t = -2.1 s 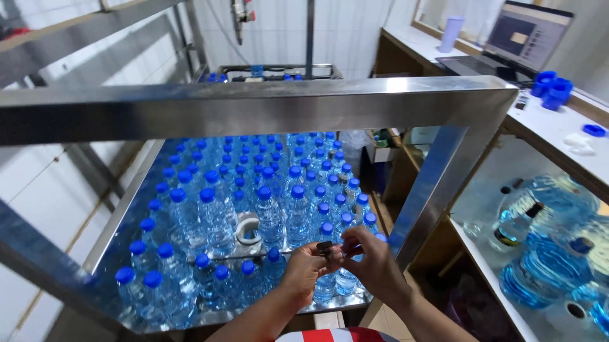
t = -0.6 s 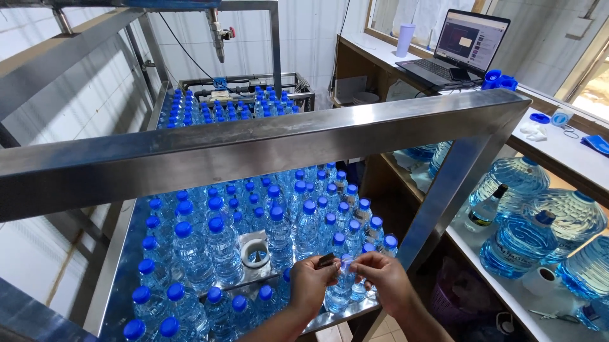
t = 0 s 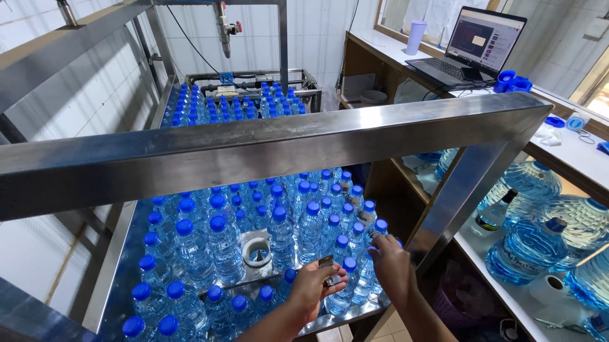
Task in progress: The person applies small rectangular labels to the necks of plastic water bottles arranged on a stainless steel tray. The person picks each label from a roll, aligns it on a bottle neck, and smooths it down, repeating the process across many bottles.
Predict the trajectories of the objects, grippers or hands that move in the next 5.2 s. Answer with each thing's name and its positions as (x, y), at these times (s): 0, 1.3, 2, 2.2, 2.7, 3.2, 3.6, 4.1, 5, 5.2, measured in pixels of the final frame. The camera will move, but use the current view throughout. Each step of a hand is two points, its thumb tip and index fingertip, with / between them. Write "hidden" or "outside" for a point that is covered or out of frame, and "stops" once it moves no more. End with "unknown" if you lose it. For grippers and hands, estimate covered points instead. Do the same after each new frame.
stack of bottle neck labels: (327, 269) (327, 269) (327, 264) (329, 267) (325, 268) (321, 270) (315, 269) (320, 265) (301, 260) (295, 258)
clear neck label: hidden hidden hidden (343, 270) (340, 276) (352, 262) hidden hidden hidden hidden
left hand: (336, 265)/(339, 265) (332, 265)/(336, 263) (340, 269)/(340, 262) (347, 271)/(345, 266) (340, 272)/(339, 268) (328, 267)/(330, 267) (316, 265)/(322, 261) (335, 267)/(333, 262) (313, 260)/(312, 255) (308, 256)/(309, 251)
right hand: (372, 247)/(373, 247) (370, 258)/(362, 252) (345, 270)/(351, 259) (342, 273)/(348, 270) (347, 274)/(347, 275) (355, 264)/(351, 260) (347, 272)/(333, 250) (332, 276)/(336, 258) (321, 261)/(326, 259) (323, 257)/(312, 253)

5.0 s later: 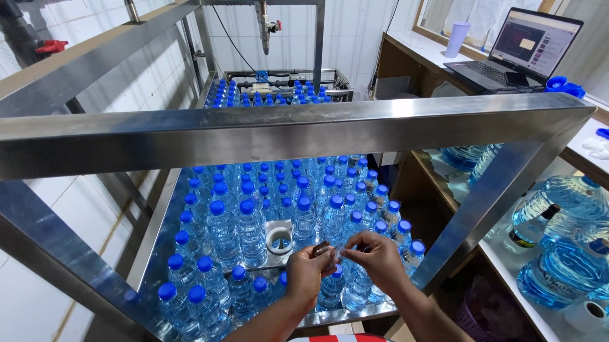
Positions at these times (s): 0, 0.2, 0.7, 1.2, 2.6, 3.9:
stack of bottle neck labels: (322, 250) (316, 247) (302, 250) (286, 243) (295, 225) (289, 223)
clear neck label: (339, 254) (330, 254) (339, 196) hidden hidden hidden
left hand: (333, 251)/(333, 246) (329, 247)/(330, 243) (313, 245)/(313, 247) (288, 236)/(295, 236) (302, 219)/(303, 219) (300, 225)/(298, 219)
right hand: (341, 253)/(346, 251) (344, 249)/(333, 244) (339, 196)/(337, 190) (341, 215)/(339, 188) (330, 176)/(328, 176) (301, 224)/(302, 222)

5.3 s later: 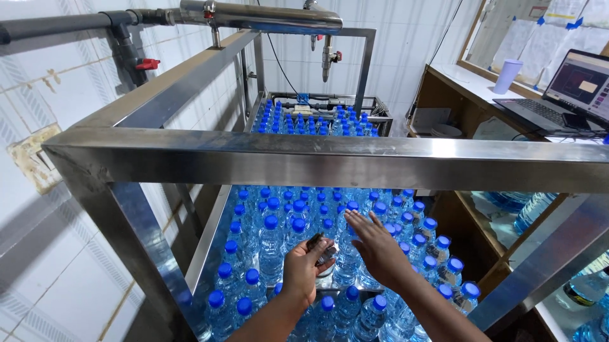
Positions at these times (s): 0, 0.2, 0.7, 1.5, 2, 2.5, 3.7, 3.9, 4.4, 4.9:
stack of bottle neck labels: (320, 246) (324, 247) (319, 248) (312, 255) (317, 252) (324, 256) (261, 253) (261, 251) (268, 248) (277, 245)
clear neck label: hidden (336, 244) (332, 255) (351, 200) hidden hidden hidden hidden hidden hidden
clear neck label: hidden hidden hidden hidden hidden hidden (277, 255) (311, 222) (297, 214) hidden
left hand: (324, 242)/(326, 237) (336, 248)/(335, 244) (333, 248)/(332, 245) (320, 248)/(319, 245) (319, 247)/(324, 245) (325, 251)/(330, 247) (274, 250)/(275, 248) (271, 246)/(272, 245) (265, 244)/(273, 240) (285, 246)/(287, 239)
right hand: (356, 244)/(344, 218) (338, 255)/(341, 241) (341, 250)/(337, 252) (349, 196)/(348, 182) (345, 216)/(337, 196) (348, 215)/(338, 202) (288, 243)/(280, 249) (311, 227)/(309, 219) (296, 217)/(296, 209) (285, 252)/(289, 237)

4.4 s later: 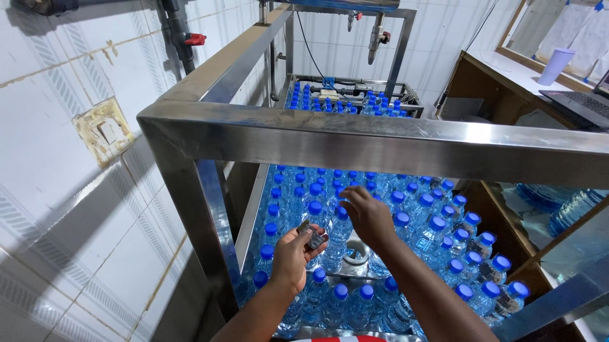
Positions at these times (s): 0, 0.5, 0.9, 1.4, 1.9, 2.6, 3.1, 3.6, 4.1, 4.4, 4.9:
stack of bottle neck labels: (311, 235) (321, 232) (323, 233) (312, 228) (300, 232) (292, 231) (288, 233) (292, 230) (291, 235) (288, 234) (285, 238)
clear neck label: hidden hidden (340, 232) (352, 205) (341, 187) hidden hidden hidden hidden hidden hidden
clear neck label: hidden hidden hidden hidden hidden hidden hidden hidden (303, 229) (305, 228) (317, 204)
left hand: (309, 230)/(316, 227) (330, 233)/(330, 226) (332, 235)/(333, 230) (324, 228)/(322, 224) (304, 226)/(306, 223) (301, 226)/(297, 222) (297, 227)/(292, 222) (299, 234)/(299, 222) (300, 240)/(301, 229) (296, 235)/(295, 228) (291, 233)/(290, 227)
right hand: (340, 205)/(339, 197) (330, 240)/(334, 225) (343, 229)/(342, 225) (355, 209)/(346, 205) (340, 189)/(339, 186) (338, 199)/(329, 182) (340, 203)/(332, 185) (307, 229)/(306, 226) (310, 234)/(306, 231) (309, 233)/(311, 229) (321, 205)/(319, 200)

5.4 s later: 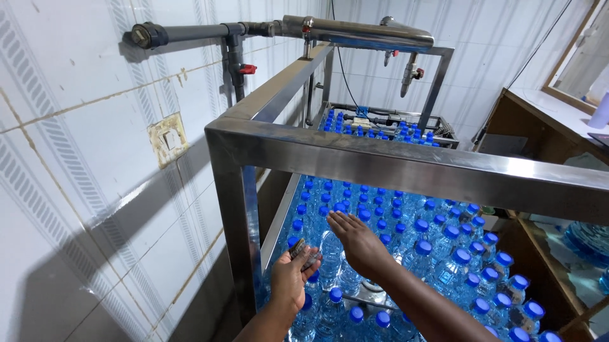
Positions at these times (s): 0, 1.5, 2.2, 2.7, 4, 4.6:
stack of bottle neck labels: (303, 254) (306, 255) (305, 251) (306, 257) (314, 261) (330, 299)
clear neck label: hidden hidden (319, 256) (339, 206) hidden hidden
left hand: (308, 248)/(307, 245) (313, 252)/(313, 244) (314, 253)/(312, 245) (316, 252)/(313, 249) (321, 265)/(324, 255) (340, 305)/(344, 301)
right hand: (348, 235)/(328, 216) (329, 244)/(322, 220) (326, 250)/(321, 254) (339, 203)/(337, 202) (325, 272)/(326, 260) (340, 303)/(348, 300)

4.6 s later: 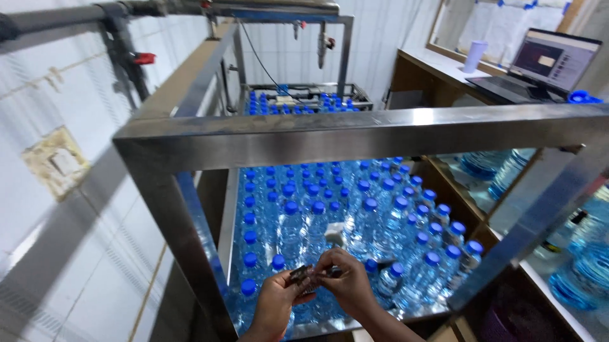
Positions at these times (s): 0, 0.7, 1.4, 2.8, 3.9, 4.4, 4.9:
stack of bottle neck labels: (301, 276) (367, 296) (350, 285) (358, 291) (350, 281) (349, 277) (337, 277)
clear neck label: hidden (376, 307) (395, 270) hidden hidden hidden hidden
clear neck label: hidden hidden hidden hidden (368, 286) (363, 286) (369, 264)
left hand: (311, 278)/(314, 273) (372, 298)/(374, 295) (358, 285)/(358, 280) (372, 287)/(364, 282) (363, 285)/(361, 283) (361, 280)/(359, 281) (347, 272)/(343, 271)
right hand: (311, 276)/(318, 271) (385, 306)/(371, 300) (395, 266)/(395, 264) (373, 288)/(374, 287) (372, 287)/(374, 286) (372, 281)/(369, 282) (370, 263)/(368, 260)

